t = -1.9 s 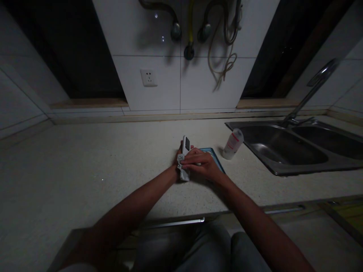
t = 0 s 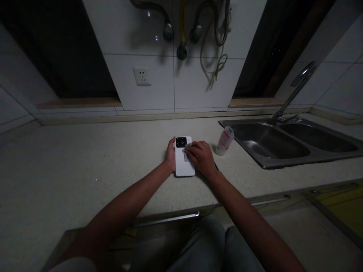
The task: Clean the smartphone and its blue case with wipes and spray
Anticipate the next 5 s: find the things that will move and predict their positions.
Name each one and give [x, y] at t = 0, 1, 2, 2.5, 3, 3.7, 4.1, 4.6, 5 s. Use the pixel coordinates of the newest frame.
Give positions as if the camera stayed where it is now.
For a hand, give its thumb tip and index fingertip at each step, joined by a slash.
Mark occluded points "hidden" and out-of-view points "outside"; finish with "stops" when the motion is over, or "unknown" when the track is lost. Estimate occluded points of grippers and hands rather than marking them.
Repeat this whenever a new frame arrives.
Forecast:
white smartphone: [184, 157] [178, 152] [179, 153] [180, 152] [187, 159] [180, 154] [178, 152] stops
small white wipe: [186, 153] [180, 168] [184, 156] [177, 160] [193, 141] [182, 157] [181, 164] [185, 155] [183, 157]
left hand: [176, 138]/[190, 141] [168, 138]/[183, 136] [167, 139]/[183, 136] [172, 138]/[188, 138] [181, 139]/[191, 148] [170, 139]/[185, 137] [168, 140]/[180, 138] stops
right hand: [185, 152]/[183, 150] [180, 166]/[180, 167] [184, 157]/[183, 157] [175, 161]/[174, 161] [193, 141]/[191, 140] [183, 159]/[182, 159] [181, 166]/[179, 164] [185, 159]/[182, 156] [183, 161]/[180, 157]

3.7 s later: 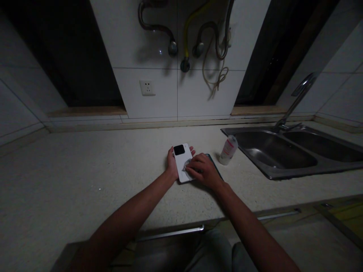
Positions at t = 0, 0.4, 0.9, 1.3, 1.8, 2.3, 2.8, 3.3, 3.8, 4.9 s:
white smartphone: [184, 162] [182, 161] [179, 159] [179, 159] [179, 158] [185, 150] [183, 150] [183, 156] [183, 156] [190, 160]
small white wipe: [186, 166] [186, 174] [189, 165] [187, 166] [188, 169] [196, 160] [196, 161] [196, 159] [193, 160] [199, 163]
left hand: [174, 147]/[189, 146] [172, 148]/[184, 146] [170, 149]/[182, 146] [170, 150]/[183, 148] [169, 144]/[178, 147] [178, 142]/[181, 145] [179, 145]/[182, 141] [177, 146]/[185, 144] [179, 149]/[185, 146] [187, 151]/[196, 151]
right hand: [187, 169]/[186, 169] [186, 176]/[184, 174] [190, 169]/[186, 165] [187, 170]/[185, 167] [188, 172]/[186, 167] [195, 161]/[194, 159] [197, 156]/[197, 158] [198, 156]/[197, 156] [193, 161]/[193, 161] [203, 158]/[203, 160]

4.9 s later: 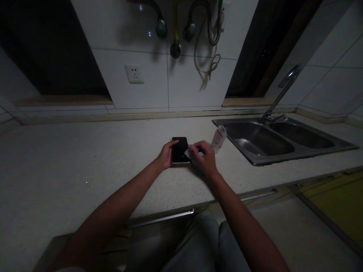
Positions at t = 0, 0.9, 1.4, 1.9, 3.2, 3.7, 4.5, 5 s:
white smartphone: [180, 150] [185, 154] [186, 154] [187, 156] [189, 156] [190, 157] [189, 161] [189, 152]
blue phone case: hidden [199, 160] [195, 161] [196, 162] [188, 161] [190, 161] [192, 169] [194, 160]
left hand: [178, 141]/[186, 142] [183, 149]/[186, 146] [185, 153]/[189, 149] [185, 156]/[182, 157] [188, 157]/[185, 153] [184, 159]/[185, 152] [186, 162]/[181, 162] [187, 153]/[187, 151]
right hand: [193, 147]/[193, 149] [206, 162]/[205, 164] [196, 161]/[197, 161] [197, 161]/[197, 162] [196, 155]/[196, 152] [198, 156]/[196, 154] [198, 159]/[197, 153] [198, 160]/[198, 147]

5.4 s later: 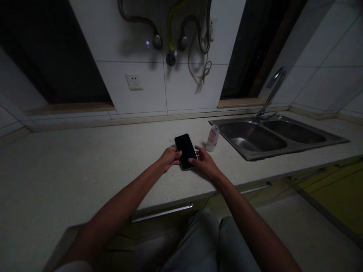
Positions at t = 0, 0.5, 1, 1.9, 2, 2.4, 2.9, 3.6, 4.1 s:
white smartphone: [186, 151] [187, 153] [186, 154] [190, 150] [190, 150] [184, 156] [179, 158] [176, 159] [176, 160]
blue phone case: [187, 153] [187, 154] [187, 155] [191, 152] [190, 152] [184, 157] [179, 160] [176, 160] [176, 161]
left hand: [184, 153]/[184, 152] [179, 141]/[180, 146] [177, 142]/[176, 147] [192, 161]/[188, 162] [191, 158]/[187, 163] [175, 147]/[176, 155] [170, 149]/[171, 156] [167, 149]/[167, 153] [156, 144]/[154, 148]
right hand: [189, 160]/[193, 146] [188, 164]/[190, 148] [188, 164]/[188, 149] [190, 158]/[194, 147] [190, 158]/[194, 147] [186, 164]/[189, 151] [183, 164]/[183, 155] [180, 162]/[183, 159] [197, 147]/[199, 155]

